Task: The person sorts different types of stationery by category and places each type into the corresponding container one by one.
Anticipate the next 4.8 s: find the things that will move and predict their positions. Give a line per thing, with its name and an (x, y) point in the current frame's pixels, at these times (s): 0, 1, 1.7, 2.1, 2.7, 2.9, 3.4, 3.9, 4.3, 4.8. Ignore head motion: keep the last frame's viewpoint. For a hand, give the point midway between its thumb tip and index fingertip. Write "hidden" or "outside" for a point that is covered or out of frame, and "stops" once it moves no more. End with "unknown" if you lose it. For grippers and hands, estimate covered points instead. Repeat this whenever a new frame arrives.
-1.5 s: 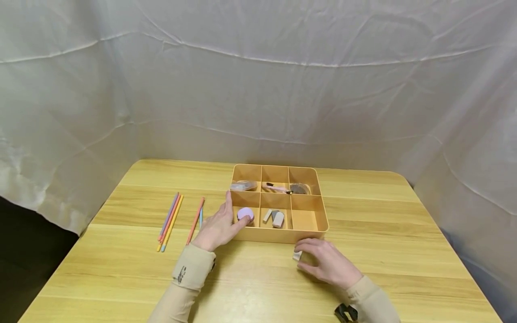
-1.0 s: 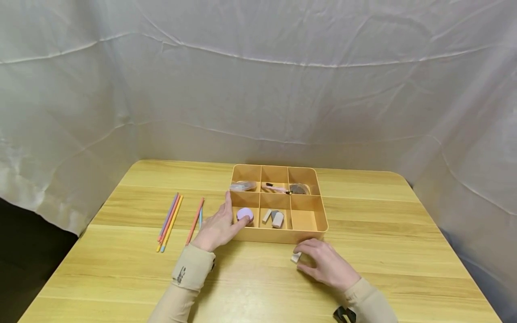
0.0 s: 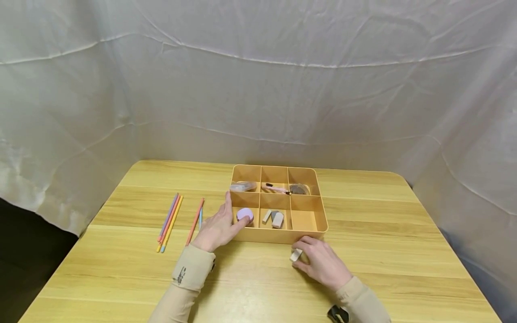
small white eraser: (296, 255) (294, 260) (293, 254) (289, 233) (276, 217) stops
right hand: (294, 256) (290, 264) (289, 256) (286, 234) (273, 217) (273, 218) (276, 214) (319, 199) stops

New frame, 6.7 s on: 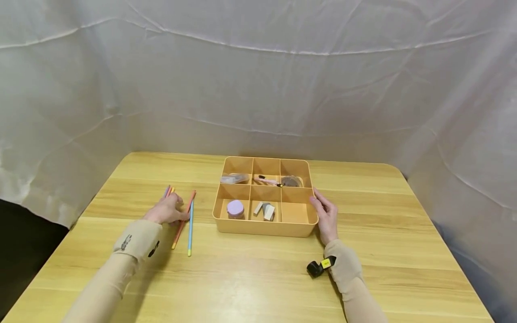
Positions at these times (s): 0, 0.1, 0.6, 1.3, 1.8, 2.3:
coral red pencil: hidden (184, 220) (185, 216) (197, 200) (209, 187) (229, 176)

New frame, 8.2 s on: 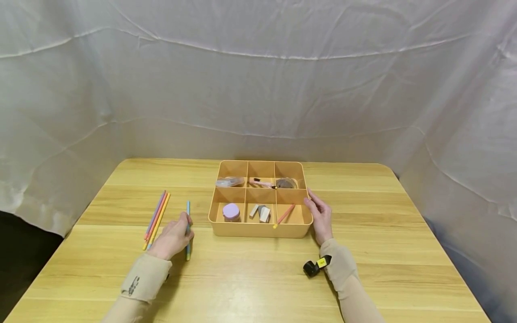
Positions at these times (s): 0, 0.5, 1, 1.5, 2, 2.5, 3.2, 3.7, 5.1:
light blue pencil: (188, 230) (189, 229) (189, 216) (188, 202) (192, 186) (202, 184) (232, 185) (258, 196) (291, 212)
left hand: (194, 229) (193, 229) (189, 216) (186, 204) (190, 194) (200, 191) (228, 193) (250, 203) (288, 221)

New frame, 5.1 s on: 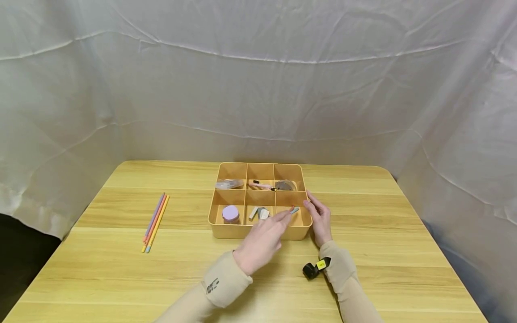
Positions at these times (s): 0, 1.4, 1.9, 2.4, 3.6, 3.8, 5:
yellow pencil: (158, 224) (158, 224) (158, 224) (159, 207) (155, 218) (155, 218) (165, 216)
left hand: (287, 223) (210, 193) (167, 213) (166, 222) (161, 221) (161, 221) (170, 219)

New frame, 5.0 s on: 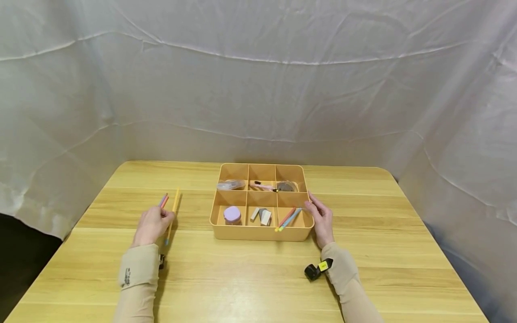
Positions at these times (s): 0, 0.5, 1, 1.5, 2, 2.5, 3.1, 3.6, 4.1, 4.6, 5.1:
yellow pencil: (172, 217) (169, 195) (169, 180) (171, 171) (200, 177) (226, 177) (262, 201) (276, 208) (287, 215) stops
left hand: (171, 220) (169, 198) (169, 185) (171, 175) (196, 183) (219, 186) (252, 205) (267, 217) (279, 221) (282, 214) (175, 204)

